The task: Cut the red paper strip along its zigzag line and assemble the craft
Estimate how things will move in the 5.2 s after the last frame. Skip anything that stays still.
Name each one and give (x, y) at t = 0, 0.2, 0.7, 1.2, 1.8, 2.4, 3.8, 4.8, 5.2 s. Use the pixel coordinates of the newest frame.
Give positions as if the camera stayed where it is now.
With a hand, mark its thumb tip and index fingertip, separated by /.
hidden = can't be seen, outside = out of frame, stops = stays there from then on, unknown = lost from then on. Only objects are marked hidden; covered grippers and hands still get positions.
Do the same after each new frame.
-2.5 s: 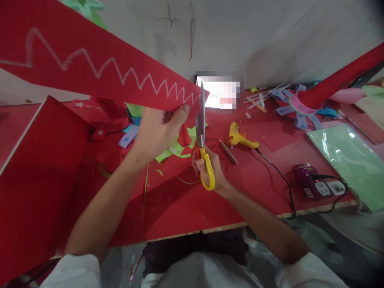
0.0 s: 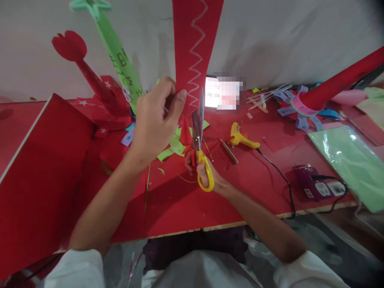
red paper strip with zigzag line: (196, 38) (196, 38) (196, 40) (222, 45) (240, 66) (201, 45) (222, 54) (238, 74) (232, 77)
left hand: (188, 92)/(169, 109) (183, 95)/(167, 108) (184, 107)/(174, 112) (183, 105)/(180, 108) (187, 101)/(178, 112) (197, 112)/(183, 121) (194, 104)/(184, 116) (190, 105)/(182, 115) (189, 105)/(181, 116)

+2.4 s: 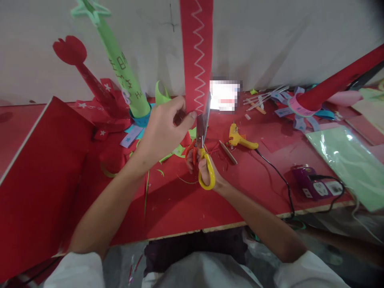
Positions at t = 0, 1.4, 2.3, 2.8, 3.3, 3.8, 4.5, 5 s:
red paper strip with zigzag line: (198, 50) (218, 58) (234, 77) (229, 80) (235, 78) (231, 83) (228, 83) (208, 89)
scissors with yellow and red handles: (202, 144) (199, 145) (198, 146) (197, 146) (197, 147) (196, 146) stops
left hand: (195, 113)/(182, 123) (192, 106)/(183, 117) (188, 107)/(181, 117) (188, 107)/(180, 118) (193, 106)/(181, 118) (193, 104)/(180, 118) (188, 104)/(178, 117) (179, 85)/(172, 107)

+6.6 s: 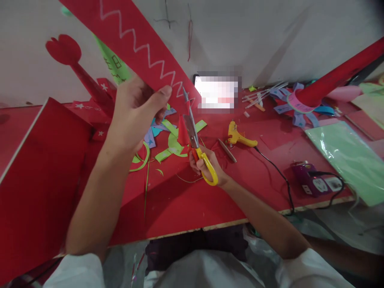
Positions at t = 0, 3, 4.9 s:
red paper strip with zigzag line: (138, 46) hidden (153, 43)

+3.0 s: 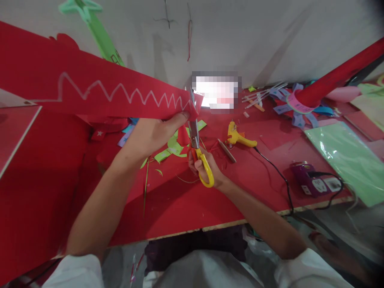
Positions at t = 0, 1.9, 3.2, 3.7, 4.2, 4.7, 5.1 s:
red paper strip with zigzag line: hidden (153, 43) (190, 43) (202, 38) (200, 44) (214, 57) (216, 55)
scissors with yellow and red handles: hidden (197, 144) hidden (190, 145) stops

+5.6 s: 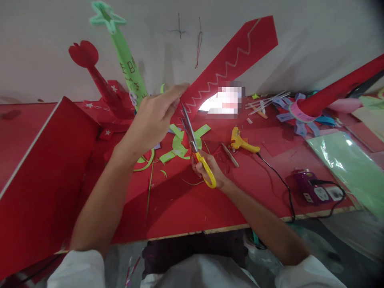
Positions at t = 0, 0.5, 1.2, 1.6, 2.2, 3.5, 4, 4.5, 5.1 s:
red paper strip with zigzag line: (226, 68) (215, 67) (220, 73) (216, 78) (206, 88) (185, 97) (185, 93) (185, 86) (168, 72)
scissors with yellow and red handles: (194, 149) (195, 149) (194, 149) (194, 149) (196, 148) (188, 153) (187, 154) (187, 153) (194, 150)
left hand: (174, 103)/(193, 87) (175, 101)/(188, 85) (174, 106)/(194, 86) (177, 104)/(194, 86) (186, 102)/(192, 87) (177, 94)/(174, 85) (180, 100)/(173, 83) (179, 98)/(170, 80) (169, 93)/(167, 60)
right hand: (196, 164)/(195, 165) (195, 164)/(195, 165) (193, 165)/(190, 164) (195, 164)/(192, 163) (194, 163)/(196, 163) (184, 169)/(196, 166) (182, 172)/(195, 166) (182, 171)/(196, 166) (188, 167)/(199, 165)

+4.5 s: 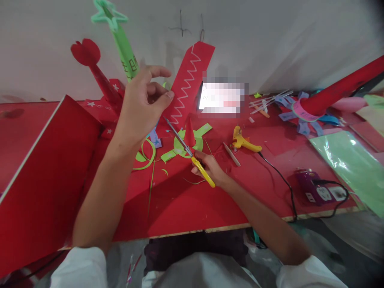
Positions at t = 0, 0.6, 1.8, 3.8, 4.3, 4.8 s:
red paper strip with zigzag line: (187, 83) (170, 69) (147, 52) (152, 62) (168, 60) (172, 62)
scissors with yellow and red handles: (188, 152) (195, 148) (201, 144) hidden (202, 147) (202, 147)
left hand: (181, 96)/(172, 77) (170, 91)/(169, 57) (199, 105)/(187, 101) (192, 118)/(191, 106) (186, 112)/(193, 102) (187, 111)/(193, 97)
right hand: (184, 169)/(197, 165) (190, 166)/(200, 164) (200, 164)/(195, 161) unknown

